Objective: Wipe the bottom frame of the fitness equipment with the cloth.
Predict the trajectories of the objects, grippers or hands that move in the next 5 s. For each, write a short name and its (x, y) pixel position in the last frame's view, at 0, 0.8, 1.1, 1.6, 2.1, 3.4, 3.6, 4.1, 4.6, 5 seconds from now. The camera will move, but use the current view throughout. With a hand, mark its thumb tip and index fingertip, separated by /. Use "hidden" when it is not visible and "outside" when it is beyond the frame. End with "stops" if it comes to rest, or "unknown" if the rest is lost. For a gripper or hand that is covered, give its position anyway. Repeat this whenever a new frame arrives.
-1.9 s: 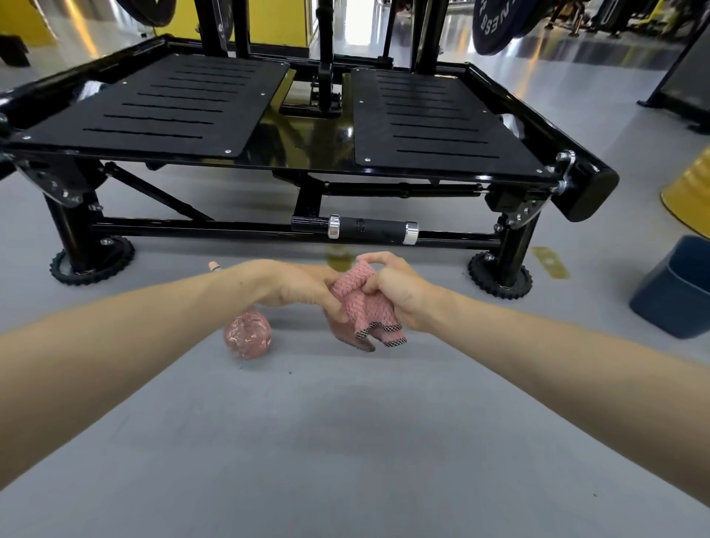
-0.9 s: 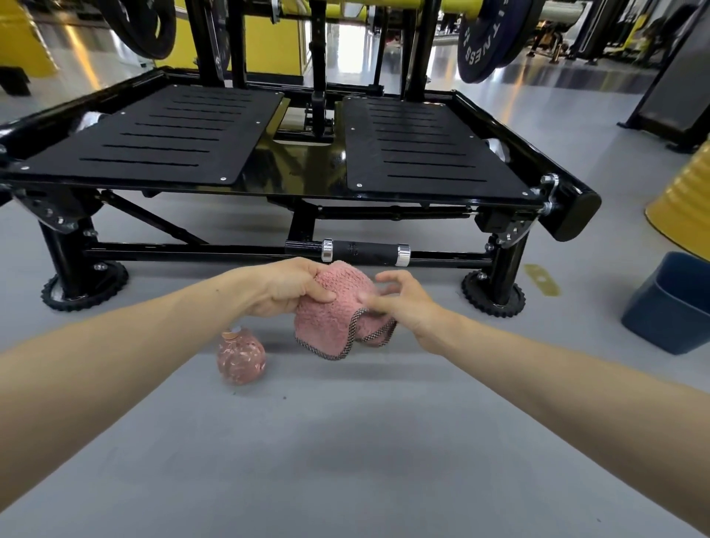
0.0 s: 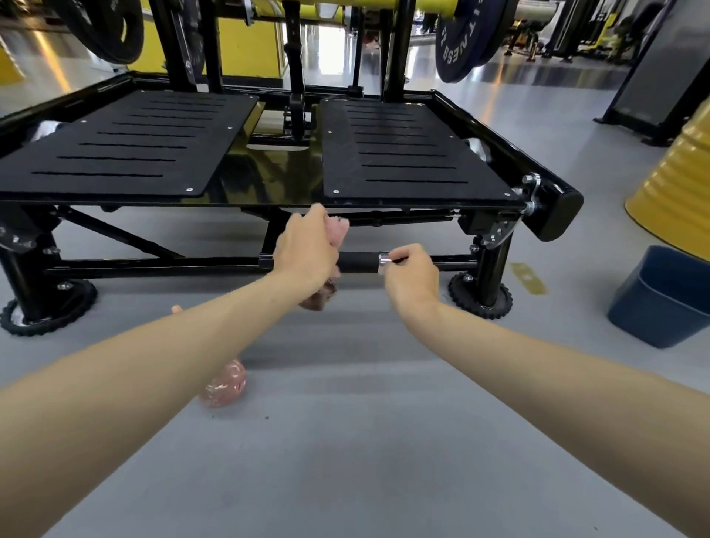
pink cloth with striped trim: (328, 257) (316, 273) (312, 278) (383, 271) (378, 261) (301, 264) (364, 261) (365, 262) (366, 262) (349, 245)
left hand: (327, 237)/(321, 221) (373, 240)/(372, 235) (318, 240)/(317, 231) (382, 236)/(387, 239) (355, 271)/(371, 259) (297, 279)/(300, 253) (374, 260)/(379, 272) (333, 233)/(338, 244) (389, 246)/(391, 261) (393, 267)/(384, 273)
right hand: (392, 263)/(388, 253) (377, 250)/(371, 254) (377, 248)/(377, 259) (392, 262)/(378, 261) (392, 263)/(374, 259) (389, 260)/(375, 253) (388, 261)/(374, 255) (390, 244)/(383, 250) (407, 258)/(394, 261) (411, 248)/(402, 259)

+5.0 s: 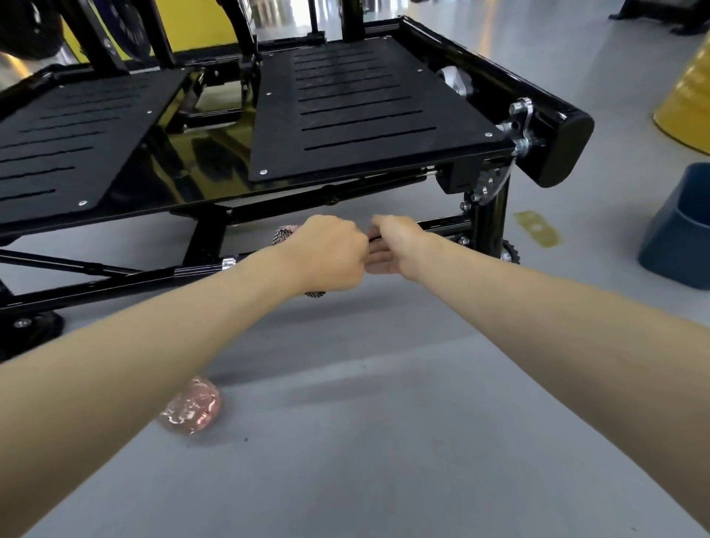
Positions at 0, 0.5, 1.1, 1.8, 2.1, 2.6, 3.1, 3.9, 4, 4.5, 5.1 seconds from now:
pink cloth with striped trim: (291, 238) (300, 237) (304, 257) (221, 293) (231, 254) (243, 313) (211, 289) (200, 284) (201, 284) (221, 227) (197, 260)
left hand: (351, 256)/(343, 264) (313, 295)/(306, 299) (328, 241)/(330, 256) (225, 263)/(243, 257) (206, 289)/(247, 273) (227, 303)/(237, 291) (177, 284)/(192, 255) (191, 271)/(216, 246) (199, 263)/(219, 258) (200, 236)/(230, 215) (182, 287)/(205, 259)
right hand: (374, 227)/(363, 243) (350, 221)/(335, 242) (360, 236)/(357, 240) (303, 243)/(292, 247) (267, 252)/(257, 259) (274, 253)/(250, 256) (267, 251)/(252, 257) (260, 249)/(255, 255) (260, 252)/(254, 256) (247, 252)/(256, 257) (248, 291)/(257, 253)

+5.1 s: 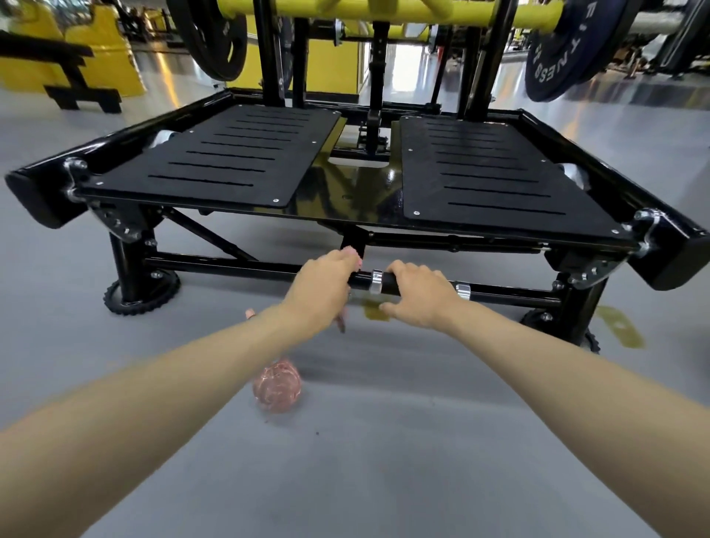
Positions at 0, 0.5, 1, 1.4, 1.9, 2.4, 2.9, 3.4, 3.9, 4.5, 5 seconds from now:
pink cloth with striped trim: (349, 266) (383, 305) (347, 291) (342, 312) (304, 274) (363, 246) (365, 272) (389, 286) (411, 279) (438, 270) (388, 277)
left hand: (332, 284)/(355, 267) (364, 298)/(374, 284) (330, 271)/(337, 257) (328, 268)/(338, 258) (345, 272)/(366, 269) (354, 245)/(371, 239) (368, 259)/(377, 240) (450, 289)/(472, 278) (475, 293)/(462, 299) (447, 309)/(447, 309) (355, 295)/(384, 300)
right hand: (379, 303)/(389, 274) (401, 304)/(387, 273) (403, 300)/(386, 269) (405, 303)/(387, 274) (401, 302)/(386, 273) (431, 304)/(441, 281) (408, 305)/(429, 314) (508, 244)/(452, 286) (512, 256)/(474, 293) (494, 239)/(461, 267) (459, 237)/(430, 270)

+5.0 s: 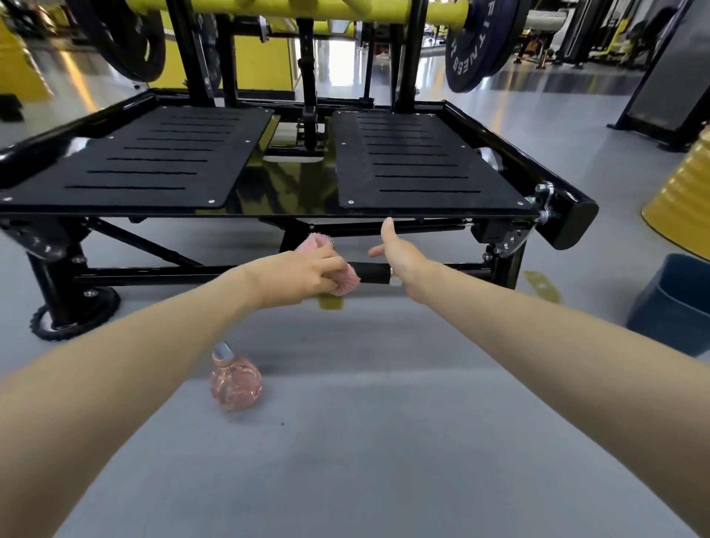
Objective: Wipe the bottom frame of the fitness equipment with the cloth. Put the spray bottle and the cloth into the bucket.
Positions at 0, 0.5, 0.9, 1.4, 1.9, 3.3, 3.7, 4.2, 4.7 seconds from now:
pink cloth with striped trim: (331, 264) (180, 303) (142, 362) (192, 367) (406, 238) outside outside outside outside
pink spray bottle: (235, 382) (235, 382) (229, 380) (253, 392) (516, 370) outside outside (704, 267) outside
left hand: (301, 285)/(329, 286) (179, 295)/(193, 301) (164, 328)/(162, 312) (209, 355)/(214, 344) (404, 231)/(402, 202) outside outside outside outside
right hand: (388, 220)/(369, 253) (319, 240)/(322, 249) (210, 351)/(237, 330) (242, 365)/(242, 379) (502, 336)/(507, 331) outside outside outside/(704, 279) outside

